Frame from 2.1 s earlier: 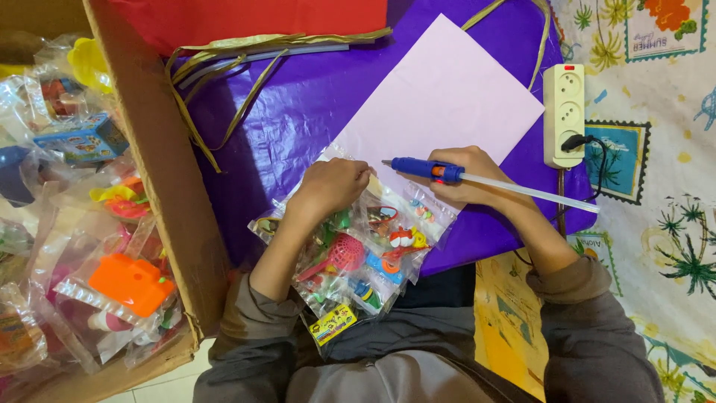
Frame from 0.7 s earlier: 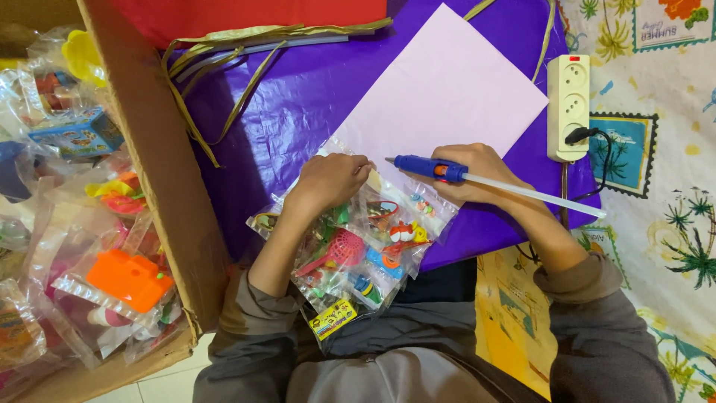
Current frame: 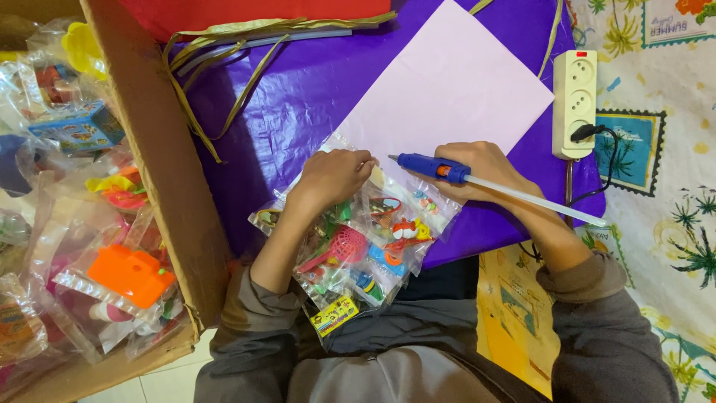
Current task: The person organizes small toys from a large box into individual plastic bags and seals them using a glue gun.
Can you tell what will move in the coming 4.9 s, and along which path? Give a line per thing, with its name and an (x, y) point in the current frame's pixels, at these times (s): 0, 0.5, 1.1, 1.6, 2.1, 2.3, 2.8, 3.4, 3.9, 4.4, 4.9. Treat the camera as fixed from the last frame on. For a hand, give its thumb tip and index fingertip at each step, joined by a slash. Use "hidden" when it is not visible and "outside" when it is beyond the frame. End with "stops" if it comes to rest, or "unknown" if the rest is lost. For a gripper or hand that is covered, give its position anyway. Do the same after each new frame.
blue hot glue gun: (440, 169) (440, 174) (437, 190) (450, 182) (486, 172) (460, 167) (426, 180) (429, 184) (426, 183) (468, 189) (493, 169)
small clear bag with green toy: (365, 171) (364, 171) (360, 178) (360, 175) (372, 191) (389, 186) (389, 196) (395, 194) (396, 192) stops
left hand: (369, 164)/(369, 169) (368, 163)/(368, 168) (369, 166)/(368, 167) (366, 165)/(366, 162) (365, 155)/(374, 140) (376, 161)/(378, 147) (373, 174)/(369, 157) (379, 178)/(376, 174) (383, 176)/(381, 165) (388, 183)/(380, 167) (387, 182)/(379, 166)
right hand: (441, 182)/(435, 164) (438, 189)/(436, 168) (440, 199)/(444, 179) (446, 203)/(451, 199) (446, 187)/(457, 184) (425, 187)/(439, 182) (414, 197)/(424, 186) (424, 198)/(430, 187) (419, 198)/(428, 187) (441, 195)/(448, 194) (472, 180)/(461, 179)

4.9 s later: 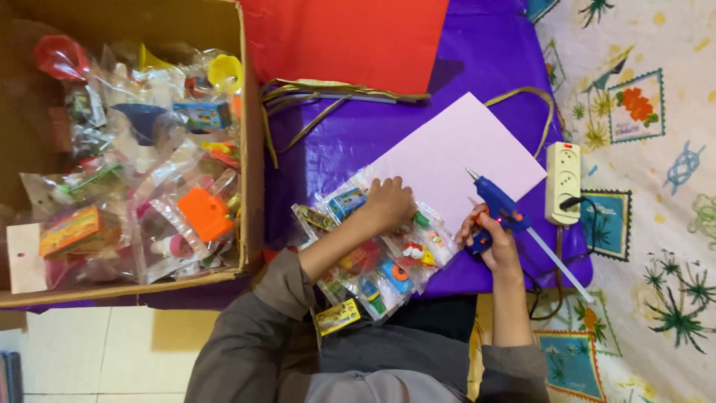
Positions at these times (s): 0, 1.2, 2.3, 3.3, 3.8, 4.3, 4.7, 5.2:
blue hot glue gun: (500, 205) (489, 210) (493, 219) (445, 219) (445, 221) (446, 220) (444, 218) (442, 230)
small clear bag with green toy: (417, 216) (416, 213) (410, 211) (408, 193) stops
left hand: (410, 209)/(404, 197) (414, 205)/(403, 190) (418, 213)/(397, 203) (412, 185)/(403, 190) unknown
right hand: (482, 213)/(473, 211) (473, 218)/(463, 221) (472, 226)/(474, 236) (436, 233)/(445, 234) (439, 233)/(450, 236) (437, 235)/(451, 239) (440, 233)/(455, 239) (447, 245)/(450, 235)

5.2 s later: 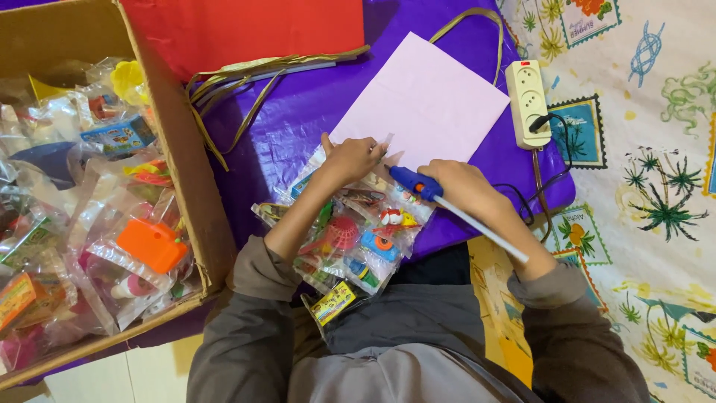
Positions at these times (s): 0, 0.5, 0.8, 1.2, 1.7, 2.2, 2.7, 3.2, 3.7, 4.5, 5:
blue hot glue gun: (420, 185) (448, 180) (474, 165) (470, 170) (473, 172) (456, 186) (421, 183) (417, 181) (417, 180) (419, 171) (461, 157)
small clear bag with green toy: (380, 151) (384, 157) (392, 177) (401, 185) (400, 182) (379, 162) (380, 160) (382, 159) (382, 161) (383, 162) (387, 168)
left hand: (381, 144)/(374, 150) (385, 153)/(374, 155) (399, 176)/(379, 169) (400, 184)/(384, 172) (399, 185)/(385, 170) (384, 161)/(371, 163) (380, 151)/(372, 162) (383, 152)/(373, 162) (386, 152)/(374, 165) (385, 152)/(376, 166) (388, 162)/(378, 168)
right hand: (427, 200)/(429, 187) (439, 197)/(440, 186) (450, 173)/(454, 175) (446, 177)/(449, 180) (449, 179)/(451, 184) (441, 195)/(446, 195) (422, 198)/(425, 190) (418, 195)/(425, 189) (416, 193)/(429, 196) (422, 191)/(431, 194) (446, 174)/(453, 180)

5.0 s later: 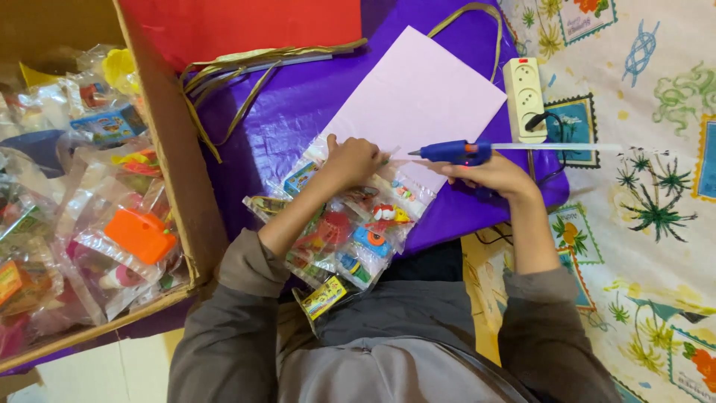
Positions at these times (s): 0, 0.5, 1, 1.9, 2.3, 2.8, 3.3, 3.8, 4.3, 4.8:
blue hot glue gun: (460, 153) (456, 165) (466, 161) (476, 165) (463, 176) (429, 180) stops
small clear bag with green toy: (384, 162) (385, 181) (390, 177) (397, 170) (389, 172) (377, 163) stops
left hand: (385, 156)/(374, 162) (381, 202)/(371, 174) (382, 178)/(377, 168) (389, 166)/(385, 161) (385, 168)/(378, 164) (376, 157)/(372, 161) stops
right hand: (444, 169)/(451, 176) (443, 181)/(442, 179) (448, 171)/(447, 173) (461, 170)/(452, 179) (441, 184)/(445, 193) (418, 195)/(430, 194) (415, 193)/(426, 189) (414, 191)/(428, 192) stops

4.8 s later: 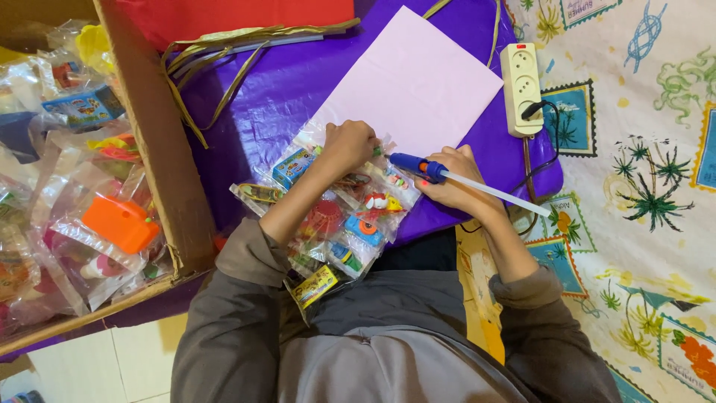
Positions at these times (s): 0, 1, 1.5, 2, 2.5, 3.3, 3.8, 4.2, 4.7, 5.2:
blue hot glue gun: (424, 169) (422, 175) (461, 162) (458, 163) (461, 155) (473, 154) (472, 164) (442, 173) (432, 169) (434, 172)
small clear bag with green toy: (378, 149) (379, 150) (385, 170) (385, 170) (385, 171) (389, 170) (392, 169) (387, 162) stops
left hand: (374, 142)/(372, 147) (377, 145)/(373, 150) (382, 168)/(377, 158) (378, 169)/(378, 159) (377, 177)/(377, 160) (380, 177)/(383, 154) (384, 165)/(387, 157) (384, 159)/(386, 159) stops
right hand: (414, 180)/(432, 182) (424, 188)/(432, 182) (446, 180)/(449, 182) (441, 177)/(446, 181) (435, 164)/(436, 161) (450, 159)/(448, 169) (448, 174)/(450, 178) (430, 188)/(437, 188) (421, 185)/(427, 183) (426, 186)/(431, 189)

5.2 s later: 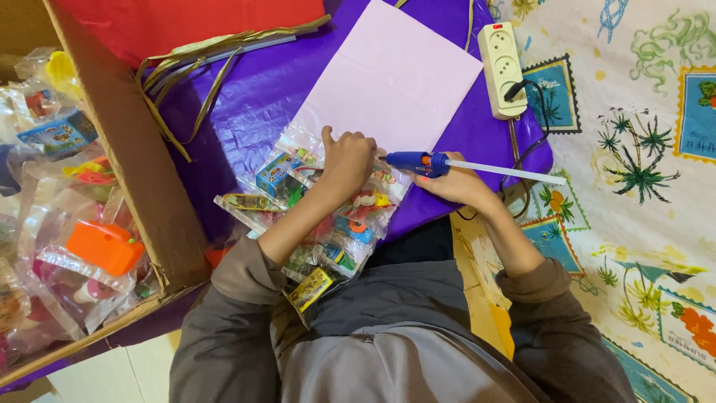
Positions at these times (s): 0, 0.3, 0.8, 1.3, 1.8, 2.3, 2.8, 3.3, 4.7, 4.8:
blue hot glue gun: (422, 163) (422, 165) (421, 174) (418, 183) (419, 187) (451, 167) (443, 148) (441, 131) stops
small clear bag with green toy: (376, 158) (377, 157) (380, 161) (383, 162) (382, 162) (378, 164) (352, 149) (362, 143) (362, 152) (362, 152)
left hand: (368, 153)/(372, 152) (367, 153)/(372, 152) (368, 163)/(374, 156) (370, 168)/(376, 149) (369, 178)/(377, 155) (370, 170)/(376, 159) (380, 163)/(378, 151) (360, 143)/(360, 134) (357, 146)/(350, 142) (349, 138)/(345, 134)
right hand: (414, 178)/(420, 181) (418, 179)/(425, 183) (425, 190)/(427, 179) (438, 195)/(422, 172) (441, 197)/(423, 173) (441, 179)/(451, 180) (468, 160)/(455, 142) (463, 142)/(452, 107) (383, 162)/(378, 155) (390, 162)/(378, 156)

